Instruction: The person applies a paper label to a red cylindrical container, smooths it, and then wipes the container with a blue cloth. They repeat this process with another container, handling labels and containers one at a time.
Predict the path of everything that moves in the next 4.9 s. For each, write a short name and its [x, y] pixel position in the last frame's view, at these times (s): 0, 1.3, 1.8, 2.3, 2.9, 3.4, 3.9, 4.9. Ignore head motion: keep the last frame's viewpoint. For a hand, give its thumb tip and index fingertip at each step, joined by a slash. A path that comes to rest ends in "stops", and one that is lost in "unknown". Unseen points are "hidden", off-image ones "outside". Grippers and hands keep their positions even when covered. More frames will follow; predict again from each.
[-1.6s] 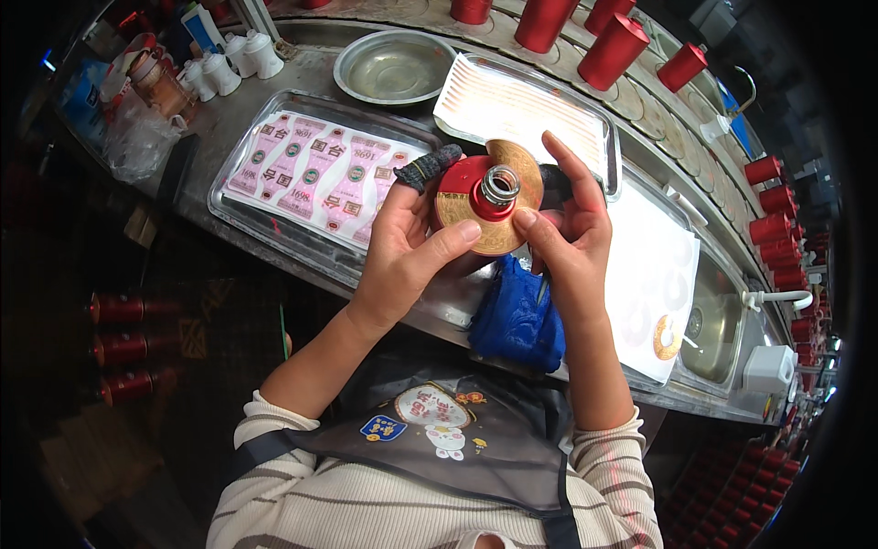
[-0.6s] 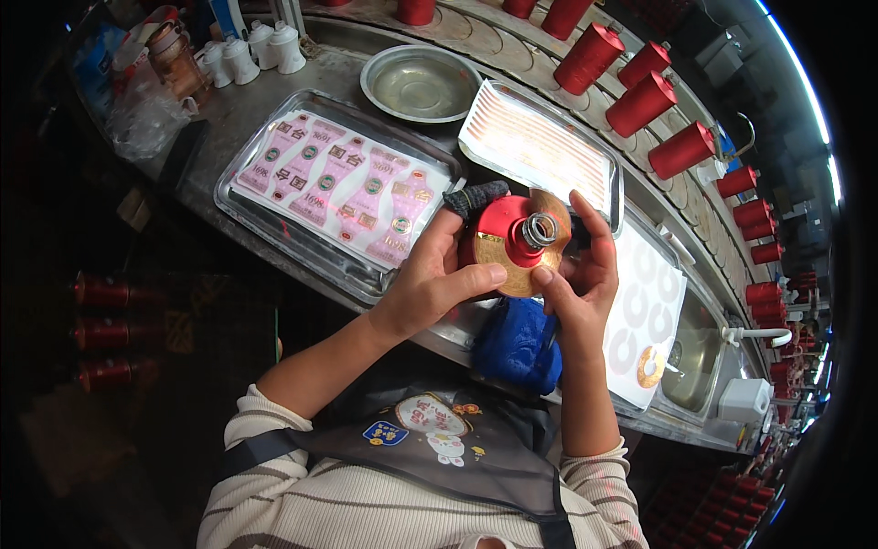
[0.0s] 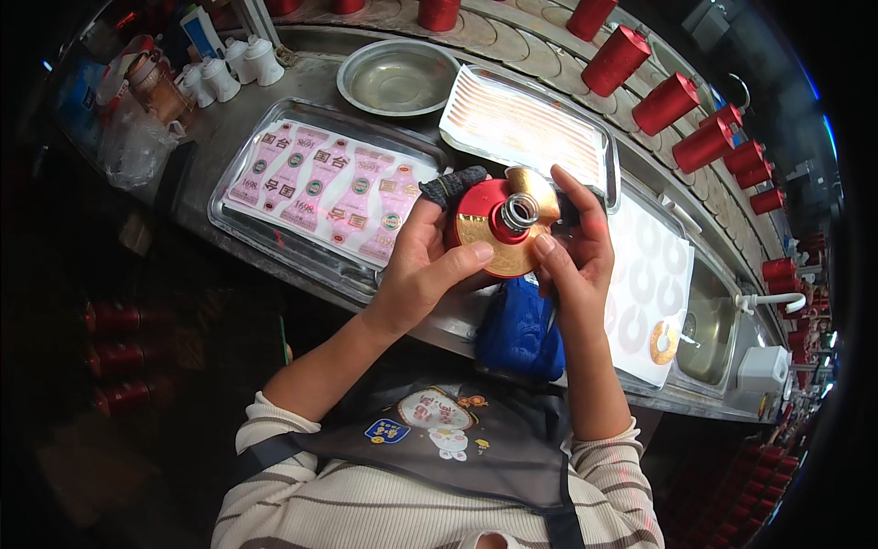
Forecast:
red bottle: [495, 228] [493, 229] [496, 228] [490, 227] [490, 233] [494, 246] [503, 243] [495, 245]
gold ring label: [512, 257] [509, 257] [504, 257] [492, 234] [498, 243] [492, 265] [501, 266] [495, 276]
left hand: [487, 248]/[480, 178] [488, 241]/[478, 181] [476, 292]/[473, 241] [502, 301]/[488, 264] [517, 271]/[466, 192] [503, 309]/[482, 187] [478, 278]/[492, 187] [488, 262]/[490, 193]
right hand: [533, 240]/[556, 175] [533, 230]/[544, 171] [515, 242]/[542, 171] [519, 236]/[545, 166] [529, 219]/[538, 157] [530, 235]/[548, 166] [550, 227]/[565, 176] [517, 255]/[531, 221]

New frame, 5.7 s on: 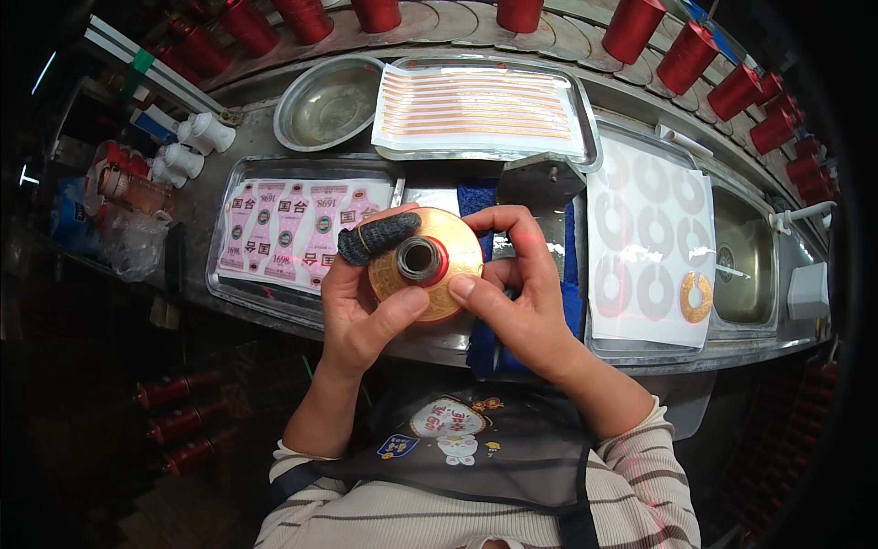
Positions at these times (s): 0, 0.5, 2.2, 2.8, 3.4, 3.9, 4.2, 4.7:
red bottle: [425, 266] [428, 264] [450, 250] [459, 248] [461, 247] [471, 239] [464, 239] [463, 232]
gold ring label: [438, 299] [443, 294] [453, 266] [448, 260] [459, 258] [457, 251] [456, 253] [470, 247]
dark blue scraper: hidden [519, 308] [484, 271] [461, 287] [486, 285] [472, 286] [478, 284] [399, 331]
left hand: [417, 299]/[405, 220] [423, 295]/[409, 216] [489, 289]/[419, 211] [498, 280]/[425, 222] [477, 327]/[450, 195] [513, 295]/[426, 211] [502, 287]/[420, 213] [501, 279]/[432, 209]
right hand: [455, 280]/[469, 223] [501, 320]/[516, 260] [505, 287]/[473, 280] [483, 306]/[439, 295] [485, 298]/[470, 284] [476, 301]/[456, 283] [478, 298]/[458, 280] [439, 342]/[382, 337]

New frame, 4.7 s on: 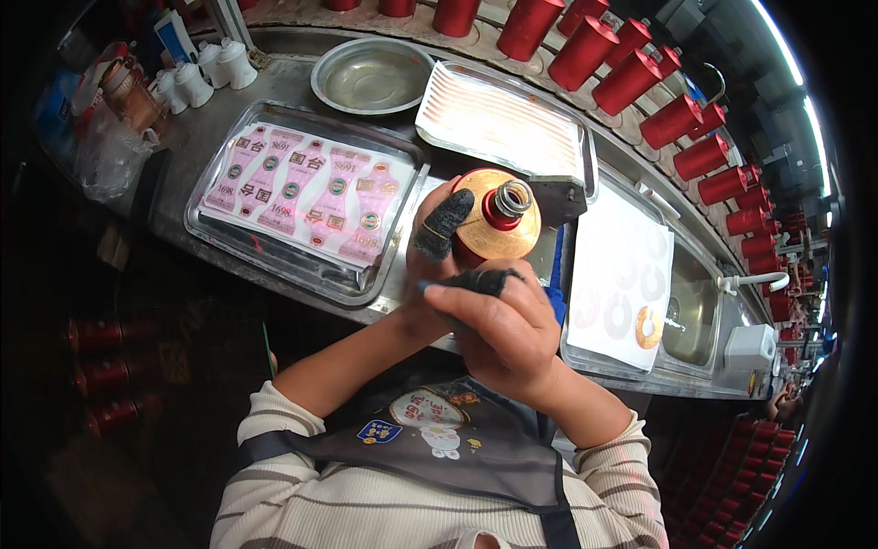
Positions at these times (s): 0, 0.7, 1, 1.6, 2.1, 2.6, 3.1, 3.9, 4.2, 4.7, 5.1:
red bottle: [490, 224] [490, 224] [490, 233] [489, 240] [500, 240] [515, 226] [501, 229] [548, 301] [549, 286] stops
gold ring label: [492, 239] [488, 253] [492, 262] [494, 249] [478, 276] [486, 283] [473, 240] hidden hidden hidden hidden
dark blue scraper: [442, 294] [567, 237] [551, 171] [582, 216] [562, 221] [548, 169] [531, 265] hidden hidden [603, 380] [598, 380]
left hand: [512, 273]/[466, 196] [511, 282]/[476, 194] [496, 308]/[502, 207] [508, 307]/[451, 225] [489, 306]/[475, 200] [491, 313]/[487, 206] [505, 283]/[476, 203] [573, 278]/[517, 223] [574, 277]/[512, 210] [344, 153]/[330, 156] [244, 146]/[222, 137]
right hand: [470, 313]/[436, 292] [551, 227]/[561, 210] [539, 160]/[548, 149] [569, 205]/[580, 191] [552, 209]/[555, 197] [530, 169]/[535, 162] [530, 290]/[532, 263] [513, 388]/[562, 303] [519, 371]/[561, 292] [581, 356]/[595, 291] [581, 344]/[597, 293]

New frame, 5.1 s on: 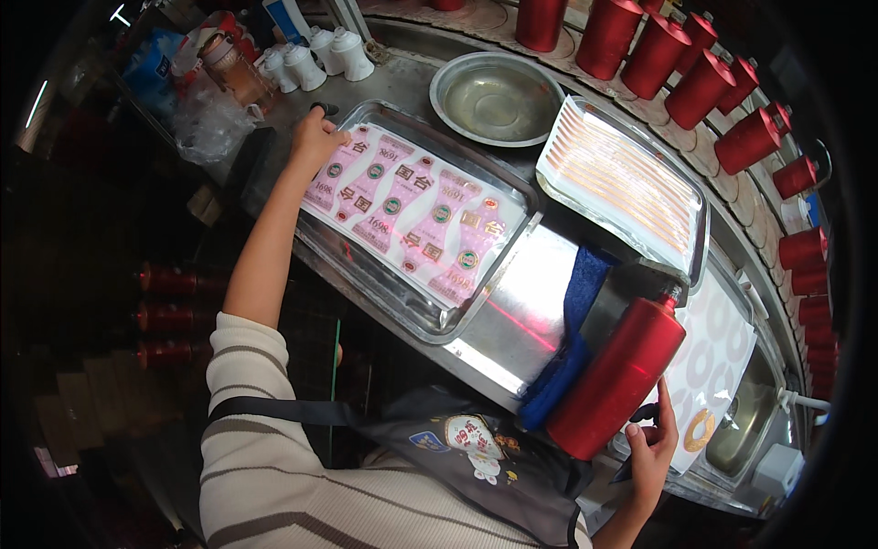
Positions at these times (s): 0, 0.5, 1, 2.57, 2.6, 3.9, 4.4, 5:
dark blue scraper: [627, 467] [625, 470] hidden [640, 440] [641, 441] hidden hidden hidden
pink label with gold lettering: [335, 170] [330, 173] [406, 140] [646, 424] [641, 408] [621, 388] stops
left hand: [352, 138]/[329, 125] [341, 123]/[330, 123] [391, 82]/[380, 68] [670, 353]/[685, 315] [664, 344]/[674, 317] [576, 432]/[627, 363] [575, 429]/[626, 363] [574, 428]/[625, 352]
right hand: [627, 428]/[663, 379] [625, 428]/[662, 379] [571, 456]/[648, 378] [602, 437]/[646, 390] [607, 433]/[647, 395] [586, 425]/[638, 365] [594, 415]/[642, 356] [598, 417]/[652, 356]

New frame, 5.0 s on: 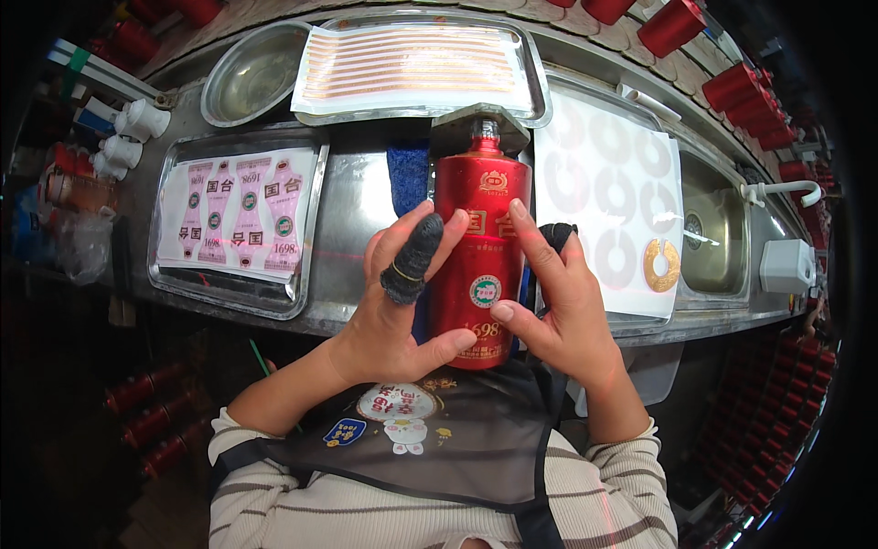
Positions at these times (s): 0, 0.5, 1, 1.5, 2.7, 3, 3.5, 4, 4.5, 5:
dark blue scraper: hidden hidden [538, 296] [540, 298] [588, 257] [597, 250] [545, 124] [536, 146] [495, 255] [524, 331]
left hand: [470, 335]/[455, 223] [471, 327]/[464, 221] [459, 316]/[443, 209] [459, 314]/[453, 212] [461, 321]/[447, 213] [459, 345]/[422, 218] [470, 356]/[425, 225] [466, 347]/[416, 218] [417, 325]/[379, 235] [447, 363]/[437, 318]
right hand: [493, 309]/[510, 211] [487, 304]/[501, 206] [494, 322]/[509, 213] [490, 317]/[498, 216] [492, 294]/[519, 184] [612, 221]/[594, 204] [541, 114]/[541, 87] [528, 148]/[532, 124] [505, 259]/[478, 245] [525, 316]/[542, 306]

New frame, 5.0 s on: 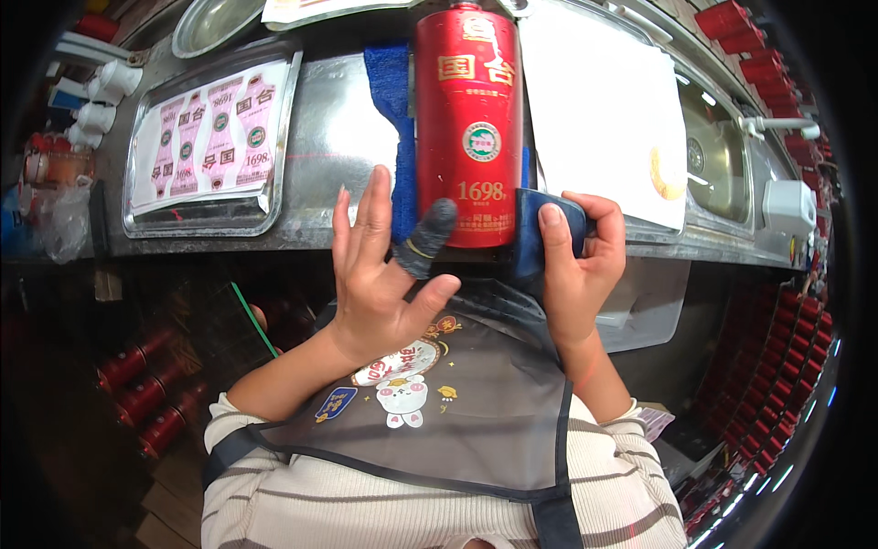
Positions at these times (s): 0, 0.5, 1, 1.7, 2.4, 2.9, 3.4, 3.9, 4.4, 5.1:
dark blue scraper: [545, 231] [564, 175] [550, 92] [493, 101] [548, 76] [497, 171] [521, 233] [549, 192] [563, 169] [586, 4]
left hand: [455, 278]/[439, 225] [454, 265]/[433, 196] [443, 134]/[426, 130] [386, 158]/[399, 141] [473, 200]/[473, 161] [393, 272]/[386, 262] [435, 209]/[426, 153] [413, 183]/[396, 142] outside outside
right hand: [545, 210]/[562, 201] [563, 145]/[578, 146] [546, 63]/[564, 59] [499, 143]/[471, 108] [527, 86]/[538, 56] [503, 187]/[482, 161] [513, 226]/[529, 211] [546, 181]/[559, 167] [572, 156]/[570, 142] outside

